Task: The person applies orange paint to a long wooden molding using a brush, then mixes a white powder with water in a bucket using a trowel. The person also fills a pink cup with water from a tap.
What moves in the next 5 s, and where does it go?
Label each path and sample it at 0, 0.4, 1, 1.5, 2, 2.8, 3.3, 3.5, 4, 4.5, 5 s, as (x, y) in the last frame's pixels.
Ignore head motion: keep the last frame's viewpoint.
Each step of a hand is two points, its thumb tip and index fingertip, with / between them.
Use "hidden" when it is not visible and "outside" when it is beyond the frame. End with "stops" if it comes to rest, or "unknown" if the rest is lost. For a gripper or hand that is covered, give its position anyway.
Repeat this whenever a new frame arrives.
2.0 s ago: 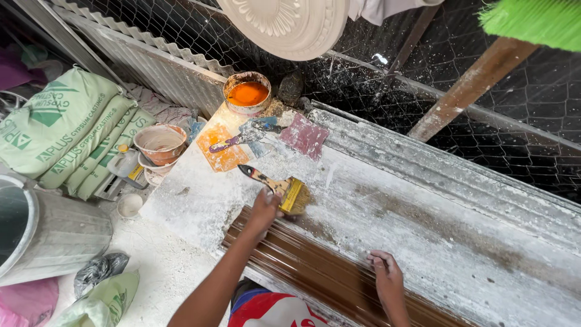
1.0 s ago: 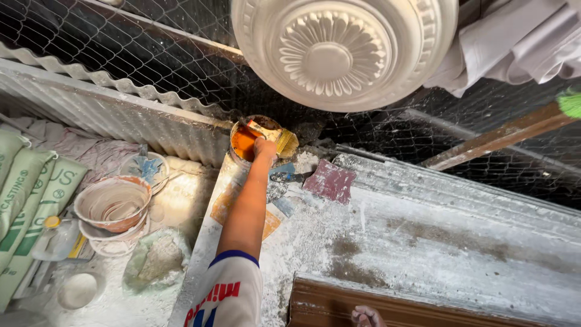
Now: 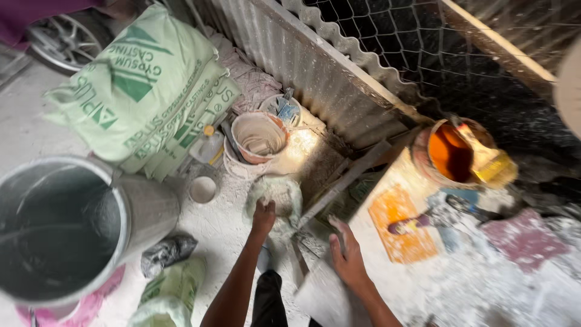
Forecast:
orange plaster mixing bucket: (260, 136) (257, 133) (293, 171) (373, 299) outside stops
black rectangular plastic scoop: (260, 145) (256, 142) (287, 163) (359, 294) outside outside (395, 317) (394, 318) outside outside outside
left hand: (272, 193)/(263, 189) (258, 149)/(254, 157) (260, 204)/(262, 194) (325, 326)/(328, 307) outside/(374, 303) (388, 310)/(378, 276) (394, 326)/(358, 271) outside/(367, 282) outside/(384, 294) outside/(390, 300) (361, 275)/(354, 280)
right hand: (336, 236)/(336, 221) (322, 249)/(324, 240) (335, 236)/(335, 224) (352, 309)/(364, 259) outside/(404, 301) (413, 310)/(384, 279) (412, 300)/(371, 291) (405, 308)/(369, 296) outside/(422, 299) outside/(430, 301) outside/(372, 313)

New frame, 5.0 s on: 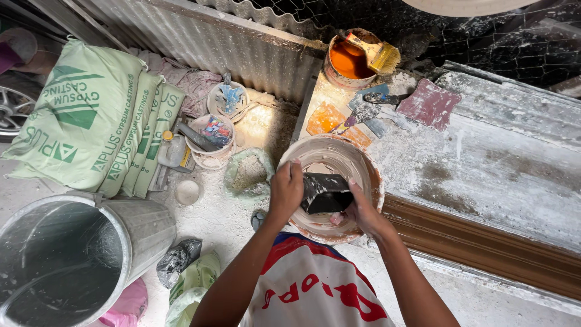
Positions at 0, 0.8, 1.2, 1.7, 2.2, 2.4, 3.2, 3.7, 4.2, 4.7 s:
orange plaster mixing bucket: (330, 188) (330, 188) (326, 188) (330, 192) (373, 218) (386, 227) (340, 168) (313, 184) (316, 178) (319, 184)
black rectangular plastic scoop: (325, 193) (320, 165) (261, 167) (272, 171) (268, 151) (315, 119) (340, 101) stops
left hand: (300, 162)/(301, 172) (312, 180)/(306, 155) (251, 161)/(246, 157) (264, 167)/(258, 161) (270, 149)/(265, 151) (297, 111)/(300, 116) (284, 155)/(305, 159) (282, 167)/(307, 170) (263, 152)/(277, 151) (301, 182)/(298, 154)
right hand: (352, 180)/(326, 192) (354, 179)/(359, 154) (375, 181)/(374, 177) (364, 220)/(364, 211) (397, 259)/(399, 247) (406, 271)/(409, 261) (379, 184)/(355, 174) (353, 169)/(331, 161) (366, 179)/(361, 171) (341, 176)/(357, 158)

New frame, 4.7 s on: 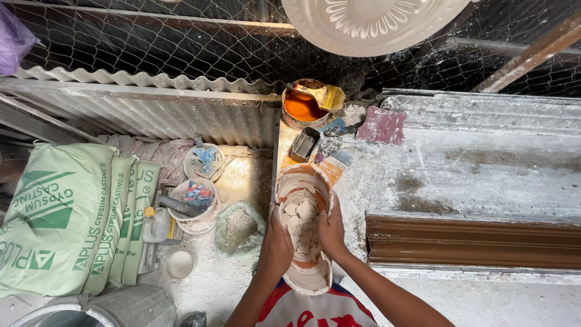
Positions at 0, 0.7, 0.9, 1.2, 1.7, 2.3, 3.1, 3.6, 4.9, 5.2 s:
orange plaster mixing bucket: (304, 227) (300, 229) (301, 229) (299, 230) (313, 230) (300, 228) (300, 248) (294, 258) (292, 227) (293, 227)
purple-handled putty knife: (324, 152) (324, 152) (324, 152) (324, 152) (324, 152) (324, 152) (324, 152) (324, 152) (329, 157) (356, 189)
left hand: (287, 229)/(277, 204) (261, 245)/(252, 228) (256, 237)/(238, 223) (249, 192)/(244, 183) (289, 235)/(278, 211) (258, 218)/(254, 211) (300, 208)/(295, 203) (287, 232)/(294, 223) (256, 199)/(250, 186) (279, 197)/(259, 178)
right hand: (324, 213)/(333, 192) (348, 200)/(347, 198) (335, 216)/(332, 205) (338, 225)/(349, 207) (341, 204)/(344, 191) (329, 198)/(332, 197) (316, 209)/(321, 210) (309, 233)/(314, 229) (325, 177)/(328, 175) (359, 216)/(355, 222)

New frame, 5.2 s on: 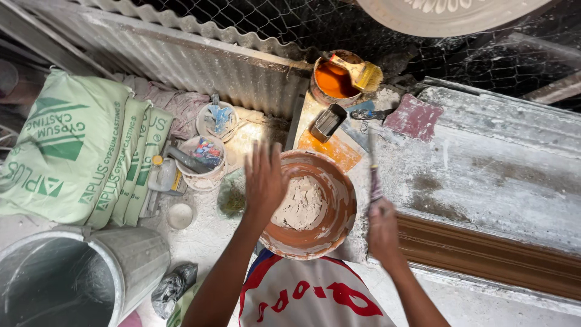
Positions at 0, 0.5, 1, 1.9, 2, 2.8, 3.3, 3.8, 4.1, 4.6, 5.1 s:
orange plaster mixing bucket: (304, 204) (301, 203) (298, 198) (298, 196) (300, 192) (298, 195) (300, 195) (294, 192) (289, 200) (299, 194) (301, 205)
purple-handled putty knife: (375, 177) (306, 176) (323, 218) (323, 218) (318, 204) (317, 195) (307, 183) (323, 194) (303, 178) (316, 181) (328, 184)
left hand: (296, 170)/(278, 147) (311, 198)/(306, 176) (323, 223)/(323, 212) (327, 224)/(324, 216) (319, 215)/(315, 209) (313, 205)/(310, 194) (310, 201)/(314, 188) (323, 195)/(322, 179) (308, 182)/(308, 182) (319, 213)/(319, 201) (326, 210)/(321, 206)
right hand: (373, 206)/(367, 211) (353, 184)/(349, 174) (346, 170)/(337, 166) (339, 154)/(331, 154) (346, 155)/(334, 151) (338, 188)/(354, 170) (354, 174)/(341, 172) (357, 165)/(334, 160) (342, 172)/(322, 163) (345, 163)/(330, 161) (340, 179)/(335, 164)

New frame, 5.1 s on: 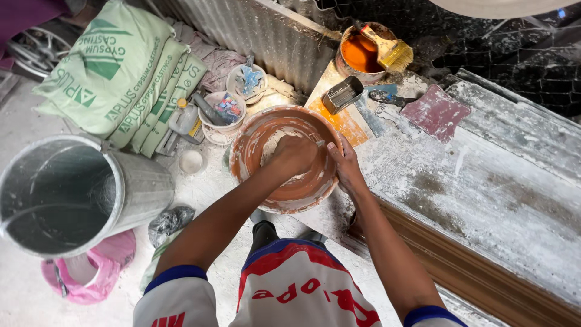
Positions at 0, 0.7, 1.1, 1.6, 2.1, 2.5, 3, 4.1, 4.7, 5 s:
orange plaster mixing bucket: (286, 159) (288, 166) (297, 170) (313, 182) (297, 170) (285, 166) (279, 162) stops
purple-handled putty knife: (318, 145) (315, 200) (286, 196) (278, 187) (289, 202) (276, 223) (271, 169) hidden hidden hidden
left hand: (311, 171)/(307, 168) (311, 205)/(306, 202) (280, 206)/(278, 199) (278, 198)/(275, 200) (282, 190)/(282, 188) (279, 204)/(283, 200) (268, 185)/(268, 185) (276, 201)/(276, 200) (264, 171)/(262, 167) (272, 196)/(274, 195)
right hand: (331, 143)/(333, 130) (334, 165)/(338, 149) (323, 202)/(339, 188) (312, 224)/(324, 212) (305, 219)/(335, 195) (298, 198)/(311, 167) (280, 168)/(285, 137) (274, 164)/(279, 134) (277, 165)/(279, 133) (277, 154)/(277, 127)

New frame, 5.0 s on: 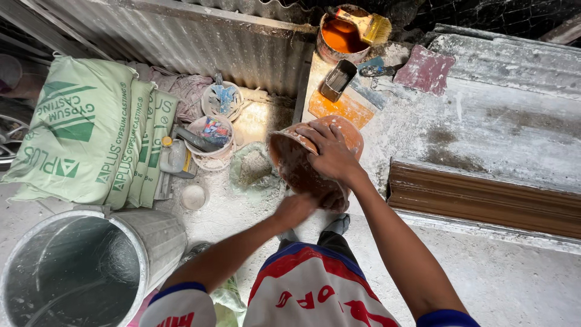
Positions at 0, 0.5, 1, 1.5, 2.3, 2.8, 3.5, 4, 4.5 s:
orange plaster mixing bucket: (316, 160) (312, 154) (317, 157) (330, 153) (326, 155) (324, 159) (334, 151) (344, 160) (333, 163)
purple-handled putty knife: hidden hidden (279, 130) (302, 162) hidden hidden hidden (335, 163) hidden
left hand: (305, 199)/(306, 198) (287, 171)/(285, 173) (279, 149)/(281, 149) (297, 161)/(289, 166) (329, 149)/(329, 149) (318, 147)/(317, 145) (320, 138)/(319, 132) (350, 141)/(346, 141) (338, 144)/(334, 132)
right hand: (312, 155)/(301, 129) (307, 145)/(293, 120) (316, 138)/(304, 110) (351, 131)/(333, 103) (342, 134)/(327, 108) (336, 135)/(325, 110) (351, 123)/(342, 102) (362, 136)/(346, 117) (332, 141)/(313, 125)

